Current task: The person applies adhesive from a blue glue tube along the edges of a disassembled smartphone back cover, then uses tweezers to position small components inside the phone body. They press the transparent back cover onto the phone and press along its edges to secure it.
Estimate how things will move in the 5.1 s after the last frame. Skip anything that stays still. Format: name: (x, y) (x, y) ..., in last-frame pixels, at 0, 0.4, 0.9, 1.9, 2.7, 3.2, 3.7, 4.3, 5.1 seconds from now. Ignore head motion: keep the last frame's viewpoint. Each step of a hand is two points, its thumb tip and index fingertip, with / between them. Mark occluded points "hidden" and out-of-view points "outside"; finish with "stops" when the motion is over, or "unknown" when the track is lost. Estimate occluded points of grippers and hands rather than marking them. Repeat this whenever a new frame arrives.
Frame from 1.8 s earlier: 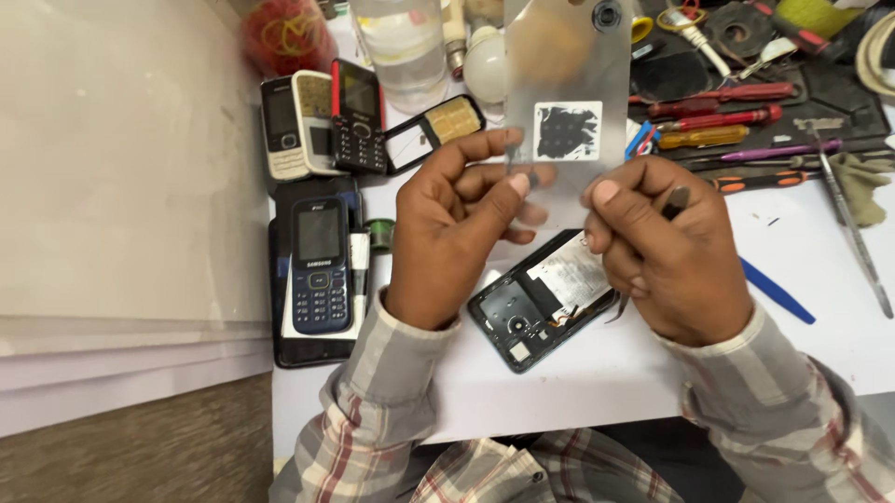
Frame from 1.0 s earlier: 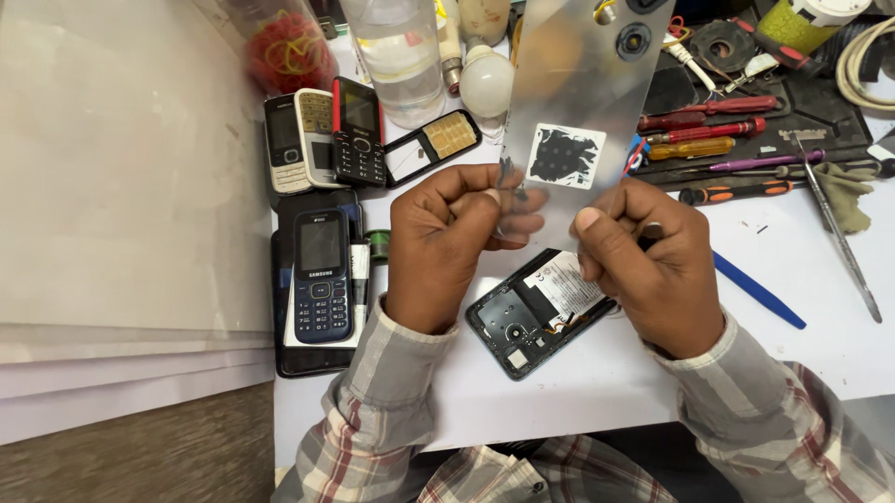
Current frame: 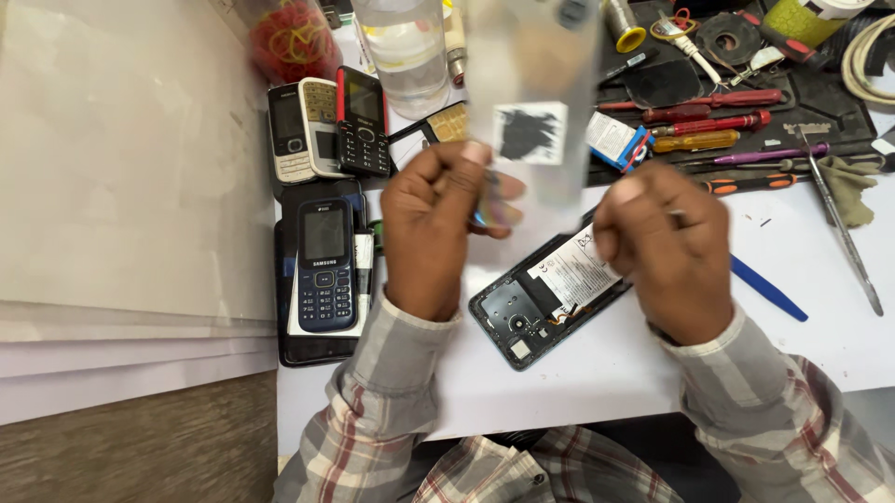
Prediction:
translucent phone back cover: (531, 95) (464, 71) (426, 137) (477, 159) (468, 165) (486, 171) (483, 175) (482, 174) (465, 134)
black curved-tip tweezers: (668, 221) (594, 181) (632, 172) (585, 289) (567, 305) (555, 288) (543, 294) (541, 301) (623, 159)
left hand: (475, 155)/(491, 158) (464, 151)/(452, 132) (457, 189)/(472, 142) (382, 135)/(520, 116) (382, 141)/(509, 115) (405, 136)/(528, 120) (409, 135)/(527, 114) (404, 141)/(519, 114) (468, 143)/(463, 105)
right hand: (627, 188)/(610, 221) (613, 104)/(578, 141) (664, 111)/(603, 154) (548, 287)/(562, 256) (533, 303)/(534, 283) (525, 294)/(530, 268) (519, 308)/(521, 286) (516, 307)/(520, 286) (584, 155)/(598, 116)

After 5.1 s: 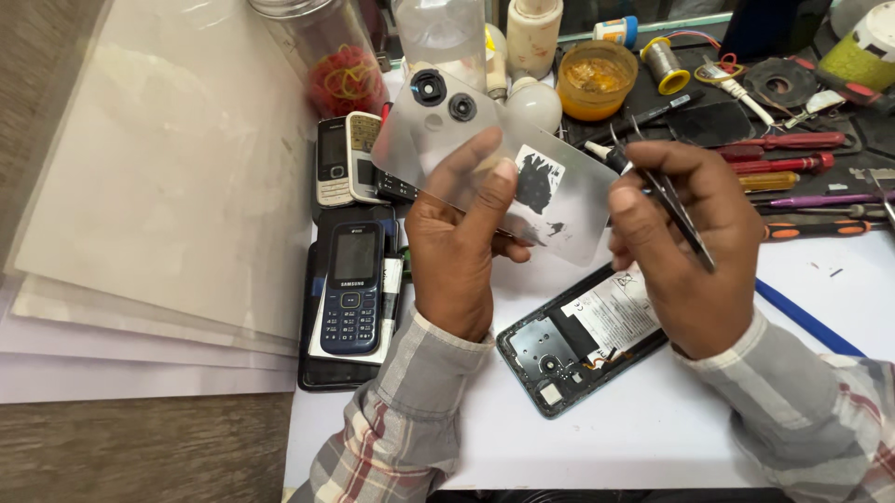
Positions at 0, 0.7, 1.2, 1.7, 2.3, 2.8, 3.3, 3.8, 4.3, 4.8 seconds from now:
translucent phone back cover: (501, 168) (598, 157) (523, 245) (507, 244) (517, 262) (513, 253) (522, 246) (514, 240) (525, 237) (510, 221)
black curved-tip tweezers: (666, 198) (776, 134) (740, 160) (693, 219) (691, 227) (674, 232) (674, 211) (657, 237) (667, 224) (665, 233)
left hand: (504, 175)/(500, 140) (397, 161)/(533, 181) (506, 177)/(594, 208) (473, 172)/(560, 170) (498, 194)/(564, 183) (490, 191)/(550, 178) (492, 189)/(550, 175) (477, 185)/(537, 167) (488, 185)/(546, 168) (462, 171)/(518, 146)
right hand: (624, 192)/(639, 155) (712, 138)/(724, 87) (708, 145)/(681, 102) (658, 215)/(646, 206) (680, 221)/(672, 224) (661, 233)/(652, 227) (675, 204)/(663, 203) (655, 236)/(645, 232) (672, 217)/(656, 214) (669, 227)/(646, 222)

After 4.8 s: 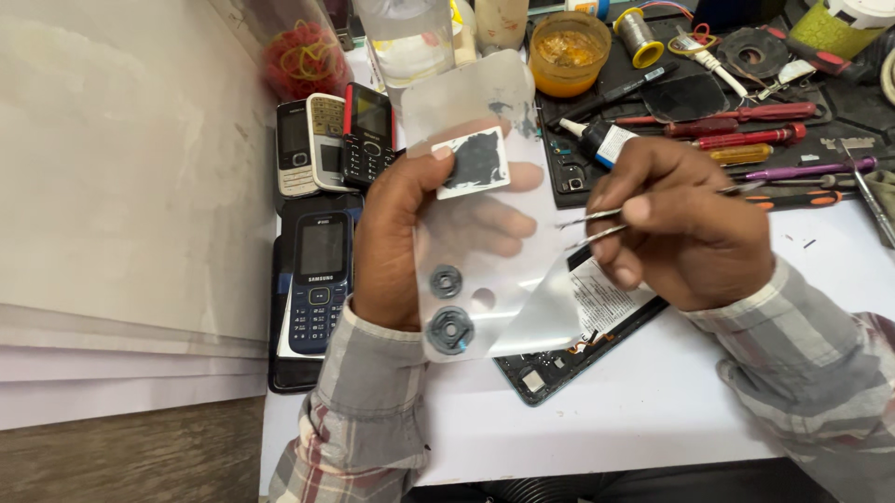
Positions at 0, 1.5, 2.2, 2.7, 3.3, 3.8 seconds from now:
translucent phone back cover: (487, 207) (471, 167) (581, 307) (534, 222) (602, 339) (571, 314)
black curved-tip tweezers: (643, 212) hidden (444, 196) stops
left hand: (434, 156)/(492, 128) (425, 168)/(431, 154) (522, 376)/(465, 259) (573, 336)/(547, 332) (661, 440)/(627, 364) (553, 406)/(465, 310)
right hand: (647, 206)/(624, 202) (514, 186)/(499, 152) (653, 355)/(615, 234) (659, 310)/(681, 174) (640, 427)/(595, 264) (625, 345)/(536, 259)

